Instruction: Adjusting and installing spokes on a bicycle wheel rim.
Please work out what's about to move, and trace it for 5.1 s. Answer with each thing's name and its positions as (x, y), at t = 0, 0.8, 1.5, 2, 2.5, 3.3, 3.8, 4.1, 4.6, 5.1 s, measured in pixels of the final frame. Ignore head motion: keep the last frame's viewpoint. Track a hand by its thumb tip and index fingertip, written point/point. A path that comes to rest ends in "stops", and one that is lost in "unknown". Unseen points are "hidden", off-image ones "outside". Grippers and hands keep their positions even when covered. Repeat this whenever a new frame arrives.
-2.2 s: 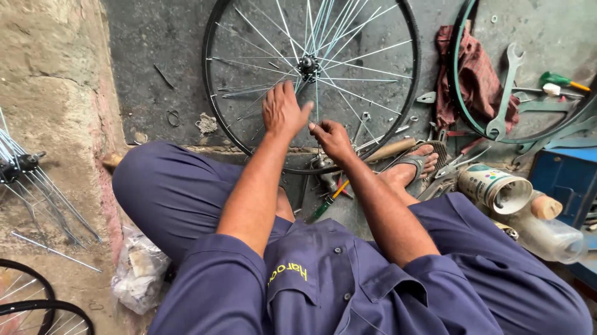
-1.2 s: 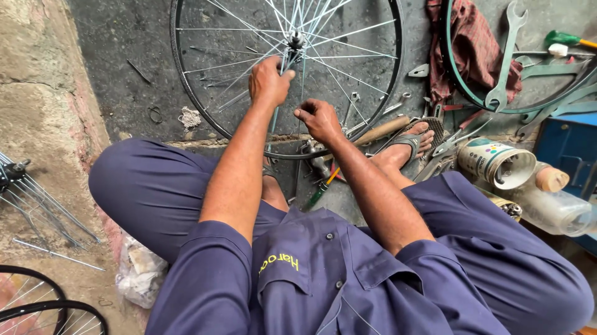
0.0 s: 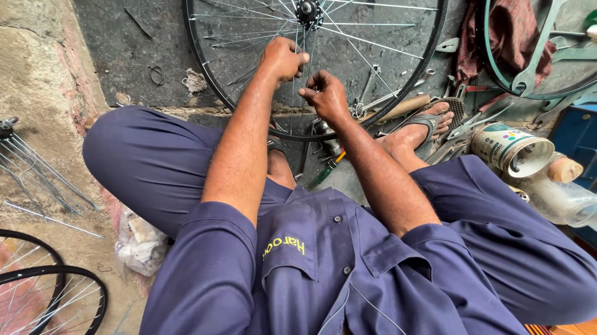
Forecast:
black bicycle wheel with silver spokes: (312, 33) (307, 29) (291, 25) (270, 42) (277, 55) (279, 56) (271, 50) (267, 43) (264, 39) (262, 38)
left hand: (307, 57)/(303, 59) (308, 56)/(297, 52) (332, 104)/(331, 102) (346, 105)/(341, 105) (345, 102)/(338, 107) (346, 101)/(341, 108) (346, 106)/(338, 106) (342, 106)/(338, 106) (344, 101)/(337, 101) (346, 99)/(337, 101)
right hand: (300, 90)/(309, 88) (307, 89)/(309, 90) (326, 83)/(326, 78) (369, 116)/(368, 112) (358, 118)/(359, 116) (347, 120)/(350, 113) (343, 119)/(347, 113) (343, 120)/(348, 114) (352, 120)/(353, 110) (355, 110)/(361, 108)

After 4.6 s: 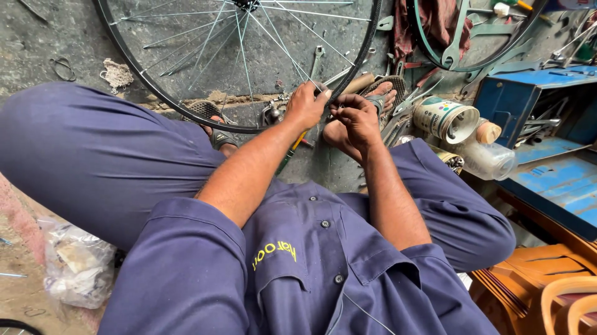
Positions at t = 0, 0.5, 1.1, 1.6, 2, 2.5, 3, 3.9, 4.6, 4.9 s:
black bicycle wheel with silver spokes: (241, 26) (239, 25) (243, 20) (244, 16) (246, 20) (247, 35) (249, 40) stops
left hand: (329, 90)/(320, 90) (331, 88)/(319, 90) (334, 88)/(324, 90) (335, 86)/(327, 89) (333, 85)/(318, 91) (302, 101)/(295, 96) (320, 94)/(313, 86) stops
right hand: (338, 108)/(338, 98) (342, 98)/(347, 96) (341, 99)/(342, 94) (337, 101)/(337, 95) (335, 102)/(335, 97) (352, 86)/(352, 83) (332, 110)/(335, 103) (326, 111)/(330, 106) stops

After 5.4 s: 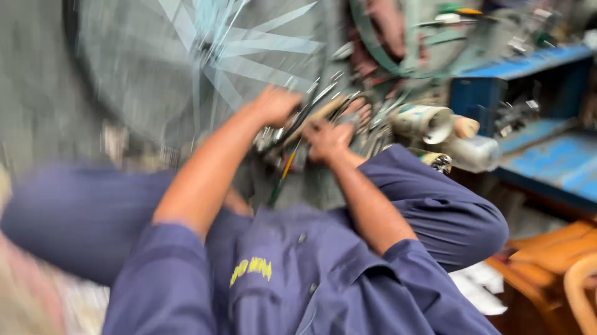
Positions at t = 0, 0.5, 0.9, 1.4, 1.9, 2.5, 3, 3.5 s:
black bicycle wheel with silver spokes: (201, 51) (208, 50) (203, 48) (197, 44) (196, 41) (196, 38) (187, 43) (190, 8)
left hand: (290, 123)/(296, 111) (292, 119)/(291, 105) (287, 124)/(285, 113) (286, 121)/(284, 109) (286, 121)/(285, 111) (287, 117)/(286, 107) (287, 110)/(280, 100) (293, 62)/(283, 20)
right hand: (309, 132)/(305, 129) (292, 128)/(294, 128) (288, 132)/(292, 130) (285, 133)/(288, 129) (283, 139)/(286, 131) (284, 136)/(286, 129) (278, 127)/(281, 119) (294, 92)/(296, 95)

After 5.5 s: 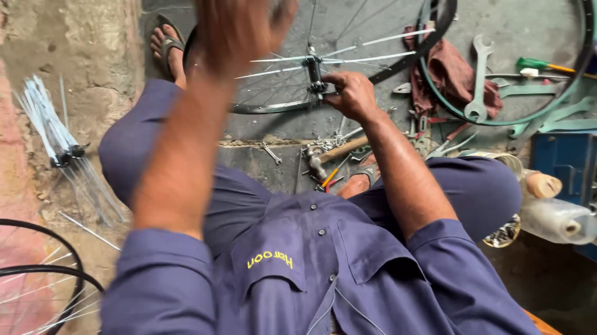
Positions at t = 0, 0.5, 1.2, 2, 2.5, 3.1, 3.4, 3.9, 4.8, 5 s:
black bicycle wheel with silver spokes: (315, 63) (313, 56) (317, 55) (276, 73) (276, 69) (277, 70) (286, 70) stops
left hand: (298, 5)/(281, 3) (304, 97)/(304, 83) (321, 86)/(308, 76) (277, 64)/(282, 67) (265, 45)/(268, 35) (292, 90)/(276, 81) (296, 93)/(279, 89) (283, 85)/(276, 77) (292, 82)/(283, 80) (286, 84)/(275, 71)
right hand: (325, 99)/(323, 75) (321, 99)/(320, 88) (323, 102)/(344, 111) (320, 113)/(324, 97) (289, 121)/(299, 120) (290, 110)/(301, 106) (289, 80)/(293, 86) (295, 86)/(297, 86) (291, 80)/(295, 78) (290, 83)/(289, 84)

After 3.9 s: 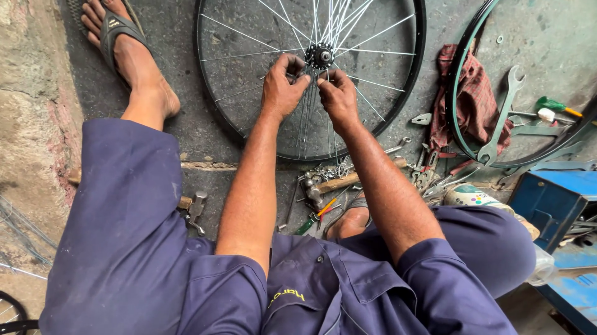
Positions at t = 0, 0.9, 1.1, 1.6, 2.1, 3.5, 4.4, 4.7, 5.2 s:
black bicycle wheel with silver spokes: (314, 57) (317, 55) (319, 56) (319, 58) (319, 57) (312, 51) (297, 51) (296, 66) (297, 78)
left hand: (307, 76)/(300, 65) (319, 75)/(307, 69) (313, 78)/(301, 58) (314, 87)/(311, 75) (306, 85)/(305, 76) (319, 81)/(307, 80) (331, 92)/(325, 99) (337, 94)/(325, 94) (335, 96)/(323, 102)
right hand: (321, 80)/(322, 80) (319, 74)/(323, 71) (316, 76)/(314, 75) (324, 92)/(330, 94) (338, 104)/(349, 103) (312, 109)/(315, 113) (361, 116)/(365, 121) (372, 111)/(377, 118) (378, 112)/(382, 117)

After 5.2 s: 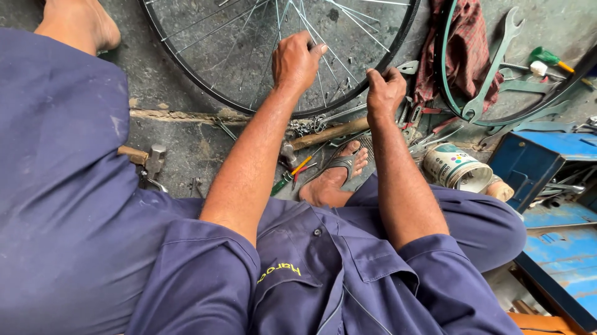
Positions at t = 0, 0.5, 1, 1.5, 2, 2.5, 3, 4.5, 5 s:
black bicycle wheel with silver spokes: (283, 20) (282, 21) (284, 23) outside outside outside outside (369, 25) outside
left hand: (326, 48)/(311, 54) (326, 48)/(312, 54) (327, 49)/(314, 54) (340, 65)/(328, 63) (368, 57)/(355, 43) outside (376, 22)/(382, 18) (418, 103)/(407, 75) (417, 80)/(410, 64)
right hand: (372, 70)/(375, 77) (372, 68)/(376, 79) (372, 67)/(377, 79) (368, 64)/(375, 77) (412, 33)/(419, 36) (399, 58)/(399, 48) (412, 84)/(411, 73) (447, 166)/(464, 168) (455, 148)/(465, 141)

